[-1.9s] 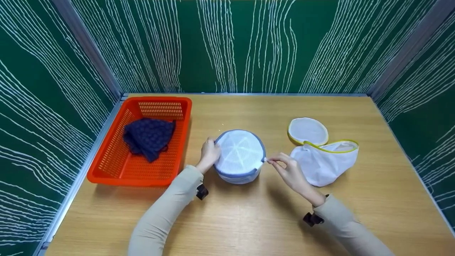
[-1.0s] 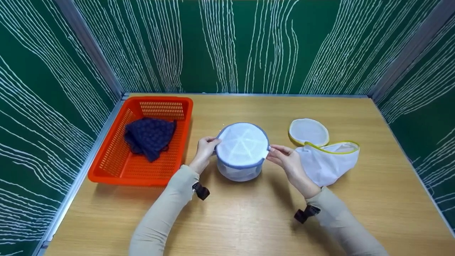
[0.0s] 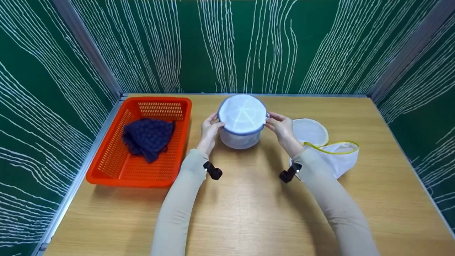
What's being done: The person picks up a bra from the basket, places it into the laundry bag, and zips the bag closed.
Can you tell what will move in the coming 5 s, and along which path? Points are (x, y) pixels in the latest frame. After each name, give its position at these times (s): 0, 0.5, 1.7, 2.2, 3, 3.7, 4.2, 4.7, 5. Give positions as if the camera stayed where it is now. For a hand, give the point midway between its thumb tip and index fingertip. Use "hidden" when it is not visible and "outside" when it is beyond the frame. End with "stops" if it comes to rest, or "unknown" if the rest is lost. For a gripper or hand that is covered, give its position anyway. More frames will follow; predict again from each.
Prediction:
white mesh laundry bag with yellow trim: (328, 155) (328, 155) (328, 155) (328, 155) (315, 168) (288, 179) (266, 179) (252, 182) (253, 182)
left hand: (231, 116) (231, 111) (256, 117) (299, 136) (306, 159) (278, 162) (251, 159) (218, 151) (166, 115)
right hand: (276, 115) (275, 108) (301, 112) (345, 120) (345, 155) (321, 164) (297, 163) (280, 163) (280, 163)

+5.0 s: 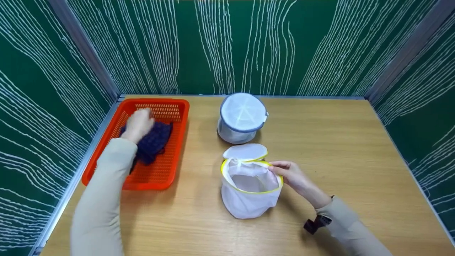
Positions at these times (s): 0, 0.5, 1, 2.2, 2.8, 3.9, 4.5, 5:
white mesh laundry bag with yellow trim: (250, 186) (249, 185) (249, 185) (249, 186) (250, 193) stops
dark navy lace bra: (151, 141) (151, 140) (146, 139) (215, 124) (252, 174) (245, 183) (245, 187) (245, 187)
left hand: (163, 117) (145, 127) (140, 139) (205, 125) (240, 165) (251, 170) (232, 161) (231, 155)
right hand: (278, 166) (277, 165) (277, 165) (276, 165) (280, 163) (276, 165) (270, 155) (275, 152)

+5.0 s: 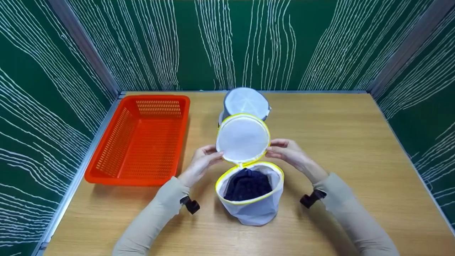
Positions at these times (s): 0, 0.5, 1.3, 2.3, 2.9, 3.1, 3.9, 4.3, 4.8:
white mesh laundry bag with yellow trim: (250, 188) (249, 190) (249, 194) (256, 196) (255, 182) (257, 181) (255, 173) (255, 171) (260, 166)
left hand: (232, 150) (232, 171) (243, 168) (243, 166) (240, 173) (244, 164) (236, 172) (245, 185) (270, 190)
right hand: (276, 147) (280, 158) (253, 167) (257, 165) (274, 156) (261, 155) (275, 150) (280, 148) (289, 145)

